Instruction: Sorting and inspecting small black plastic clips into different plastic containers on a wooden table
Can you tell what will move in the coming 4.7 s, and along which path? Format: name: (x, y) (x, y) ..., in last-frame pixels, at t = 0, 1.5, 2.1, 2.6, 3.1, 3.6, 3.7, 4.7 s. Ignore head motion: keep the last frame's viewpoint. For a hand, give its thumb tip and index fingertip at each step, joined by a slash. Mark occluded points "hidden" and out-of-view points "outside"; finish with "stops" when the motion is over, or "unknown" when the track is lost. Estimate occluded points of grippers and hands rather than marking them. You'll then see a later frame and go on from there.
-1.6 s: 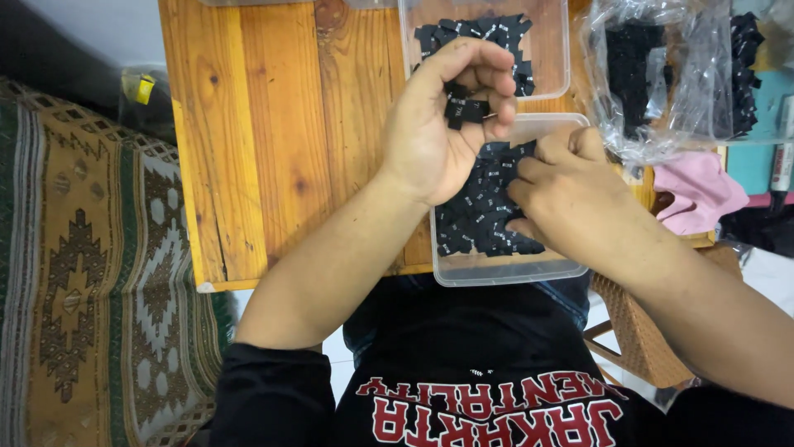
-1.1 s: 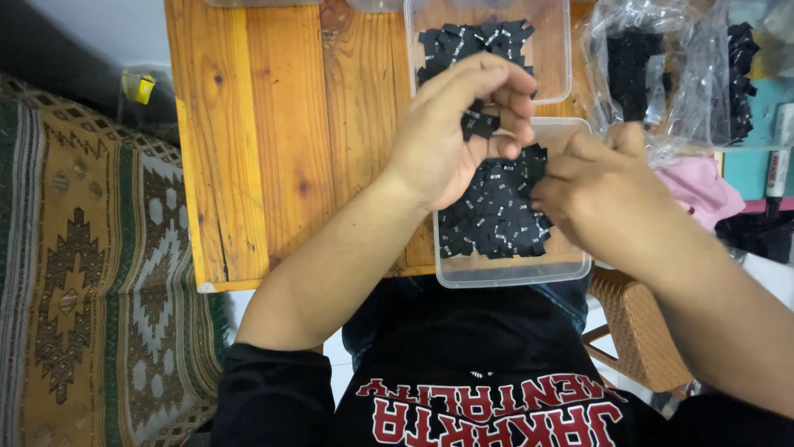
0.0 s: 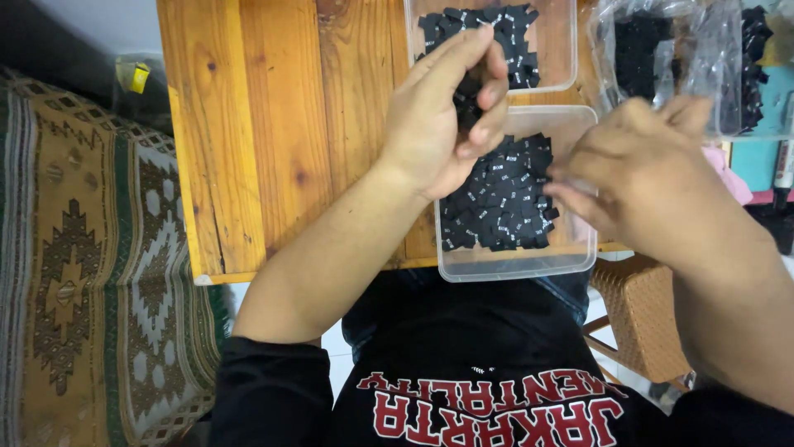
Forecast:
bunch of small black clips: (468, 102) (466, 102) (460, 98) (468, 103) (494, 123) (468, 86) (460, 85) (453, 83)
left hand: (483, 38)/(496, 74) (479, 26)/(495, 72) (471, 22)/(490, 68) (488, 34)/(501, 77) (533, 67)/(530, 102) (485, 43)/(493, 67) (477, 41)/(484, 66) (468, 33)/(478, 60)
right hand: (546, 197)/(554, 172) (536, 195)/(525, 178) (486, 208)/(497, 190) (513, 181)/(507, 171) (515, 101)/(547, 79) (488, 199)/(488, 181) (484, 207)/(477, 195) (500, 189)/(475, 167)

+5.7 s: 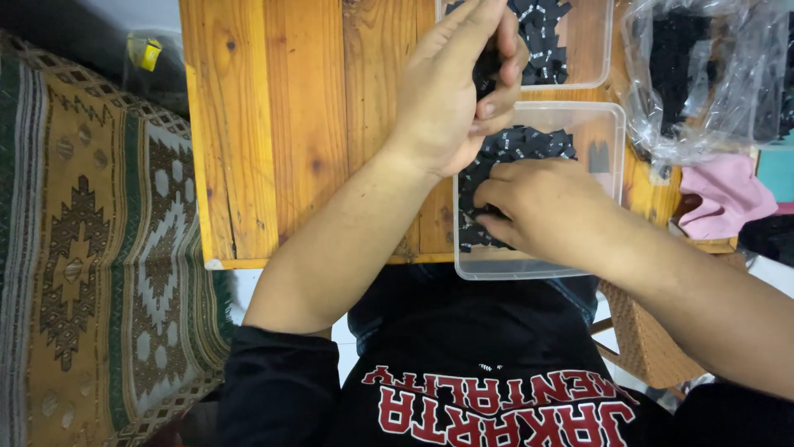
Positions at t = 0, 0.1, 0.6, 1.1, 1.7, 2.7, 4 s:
bunch of small black clips: (486, 71) (485, 70) (497, 83) (526, 110) (521, 96) (504, 105) (485, 86)
left hand: outside/(507, 52) outside/(505, 52) (525, 8)/(522, 63) (594, 122)/(561, 141) (577, 109)/(579, 107) (548, 63)/(551, 80) (511, 20)/(516, 62)
right hand: (484, 219)/(484, 207) (474, 221)/(483, 210) (517, 192)/(523, 195) (589, 119)/(623, 149) (590, 146)/(599, 146) (577, 172)/(562, 160) (513, 177)/(527, 171)

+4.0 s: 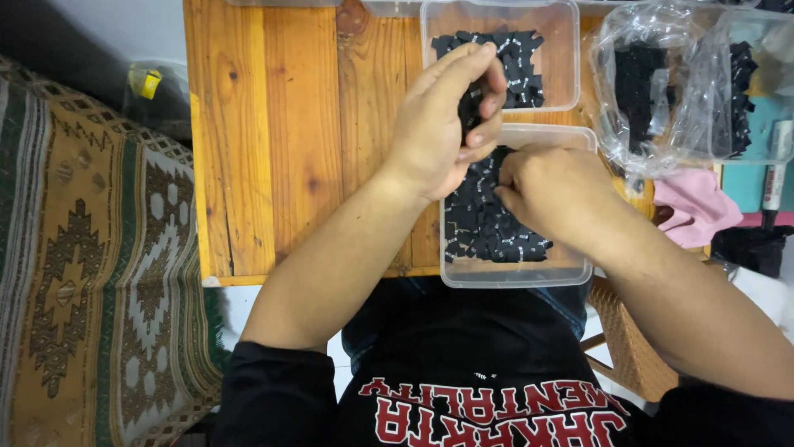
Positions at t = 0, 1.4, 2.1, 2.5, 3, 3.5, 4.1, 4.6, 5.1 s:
bunch of small black clips: (470, 108) (474, 113) (487, 123) (494, 124) (535, 18) (527, 54) hidden hidden hidden
left hand: (490, 51)/(496, 87) (494, 76)/(499, 90) (509, 84)/(515, 110) (513, 71)/(524, 107) outside (532, 61)/(551, 49) (480, 45)/(514, 60) (497, 64)/(534, 46) (476, 60)/(509, 63)
right hand: (500, 192)/(513, 187) (490, 196)/(498, 197) (527, 181)/(529, 174) (519, 122)/(522, 89) (622, 207)/(621, 200) (647, 204)/(643, 196) (632, 203)/(639, 188) (626, 204)/(634, 188) (622, 206)/(631, 188)

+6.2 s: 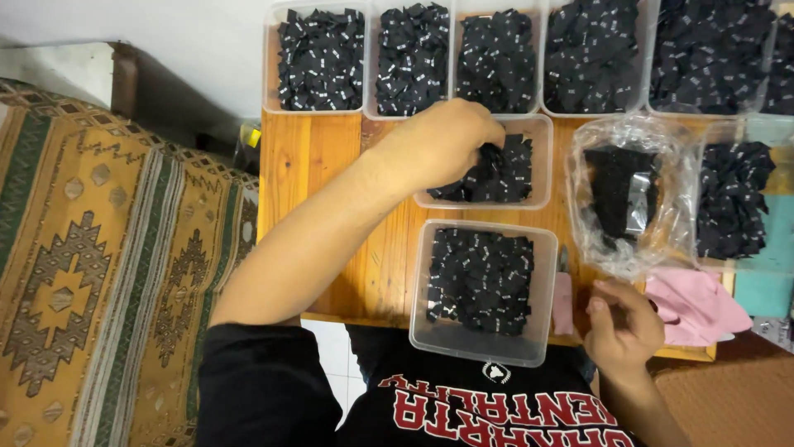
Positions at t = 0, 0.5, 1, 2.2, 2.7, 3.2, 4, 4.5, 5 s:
narrow clear tub of black clips: (412, 60) (412, 60) (412, 60) (412, 60) (412, 60) (412, 60) (412, 60) (411, 61) (389, 72)
left hand: (466, 152)/(498, 146) (475, 167)/(493, 177) (485, 188)/(509, 161) (416, 159)/(408, 148) (424, 164)/(422, 132) (418, 162)/(423, 129) (388, 145)/(388, 113) (400, 122)/(400, 121) (350, 138)/(345, 132)
right hand: (599, 297)/(601, 285) (599, 299)/(602, 286) (604, 297)/(606, 285) (472, 188)/(479, 135) (497, 204)/(478, 155) (496, 190)/(469, 149) (485, 259)/(481, 204) (498, 251)/(481, 224) (498, 253)/(481, 223)

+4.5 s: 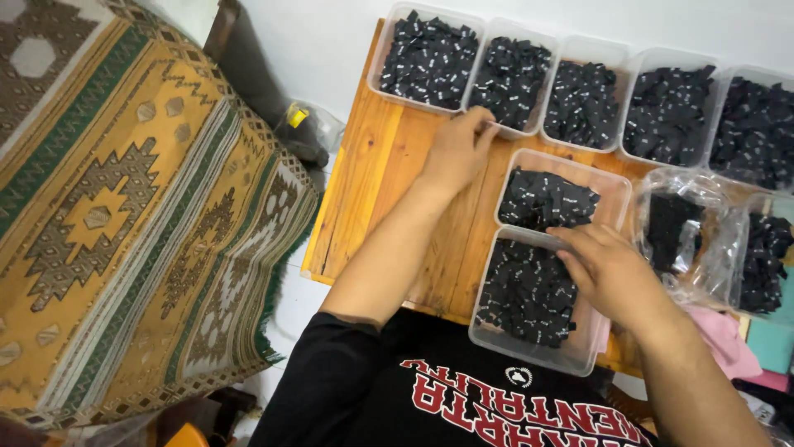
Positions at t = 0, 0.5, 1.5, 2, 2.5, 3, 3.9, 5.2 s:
narrow clear tub of black clips: (511, 81) (515, 79) (501, 67) (501, 80) (501, 88) stops
left hand: (495, 127)/(494, 127) (479, 122)/(479, 116) (486, 117)/(486, 108) (494, 129)/(497, 121) (491, 145)/(492, 128) (516, 179)/(504, 179) (508, 166)/(496, 176) (493, 337)/(493, 272)
right hand: (562, 257)/(551, 231) (560, 260)/(549, 231) (560, 257)/(551, 237) (579, 246)/(570, 226) (609, 216)/(565, 189) (562, 198)/(554, 180) (635, 289)/(634, 267) (610, 328)/(624, 313)

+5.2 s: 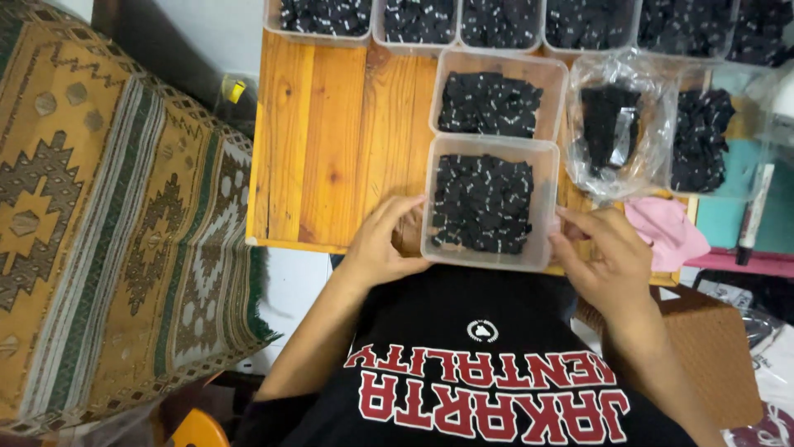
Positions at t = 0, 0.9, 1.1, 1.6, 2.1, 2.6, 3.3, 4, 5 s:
single small black clip: hidden hidden hidden hidden (486, 172) (487, 171) (487, 159) (435, 130) (428, 135)
left hand: (438, 262)/(425, 196) (410, 195)/(405, 167) (409, 195)/(402, 167) (410, 195)/(404, 167) (411, 188)/(411, 167) (484, 168)/(490, 158) (481, 163)/(484, 143) (436, 135)/(430, 125) (429, 139)/(428, 124)
right hand: (549, 230)/(559, 211) (514, 194)/(501, 183) (500, 198)/(488, 197) (486, 203)/(487, 207) (490, 176)/(486, 169) (498, 183)/(489, 159) (496, 166)/(505, 146) (469, 186)/(459, 161) (456, 181)/(457, 182)

